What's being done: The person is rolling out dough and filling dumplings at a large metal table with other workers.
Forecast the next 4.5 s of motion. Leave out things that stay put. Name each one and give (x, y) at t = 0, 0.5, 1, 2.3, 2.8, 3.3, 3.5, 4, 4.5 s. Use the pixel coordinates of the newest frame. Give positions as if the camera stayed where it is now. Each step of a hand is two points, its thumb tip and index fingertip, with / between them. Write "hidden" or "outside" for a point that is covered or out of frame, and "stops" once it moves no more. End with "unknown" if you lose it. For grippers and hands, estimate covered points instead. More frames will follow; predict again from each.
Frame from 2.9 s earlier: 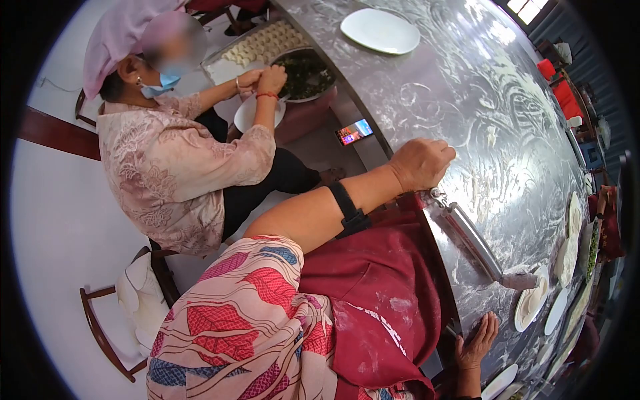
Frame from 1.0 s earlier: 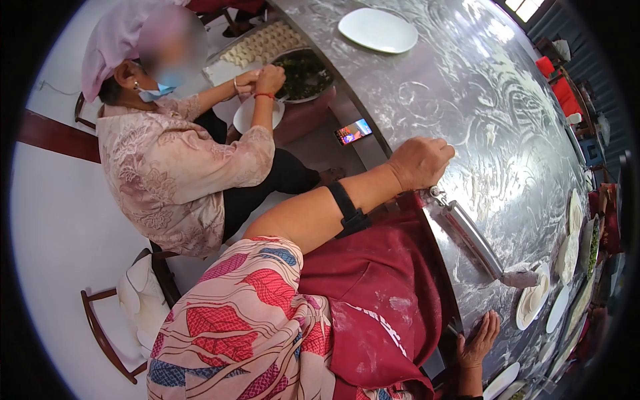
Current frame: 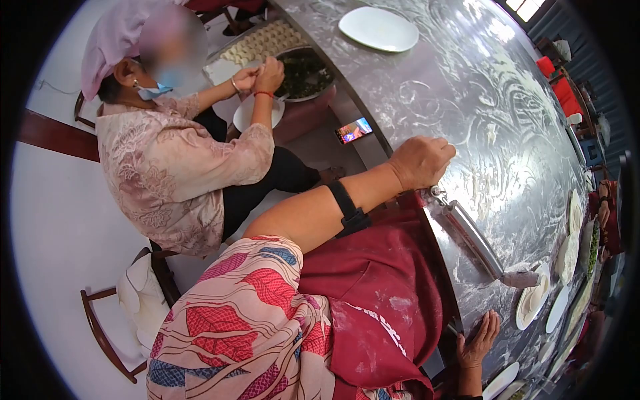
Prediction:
left hand: (446, 164)/(445, 157) (446, 163)/(445, 158) (447, 164)/(445, 157) (447, 168)/(451, 167) (450, 170)/(454, 168) (449, 166)/(452, 163) (449, 163)/(451, 160) (447, 157)/(449, 152) (449, 172)/(448, 165)

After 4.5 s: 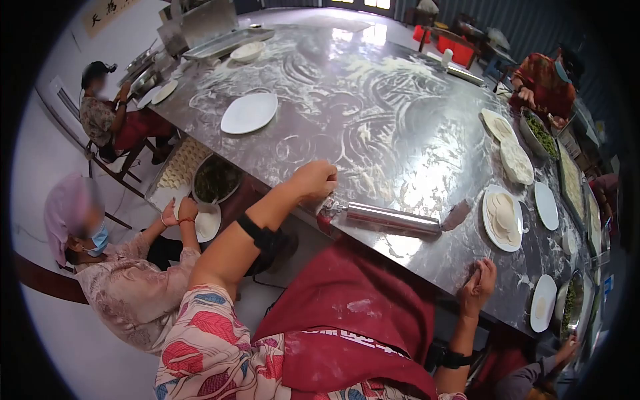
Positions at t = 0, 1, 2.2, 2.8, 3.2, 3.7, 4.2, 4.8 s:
left hand: (334, 185)/(332, 181) (410, 190)/(415, 177) (415, 243)/(416, 222) (417, 237)/(414, 223) (411, 227)/(414, 222) (417, 235)/(415, 222) stops
right hand: (481, 269)/(480, 263) (482, 271)/(482, 265) (398, 214)/(405, 202) stops

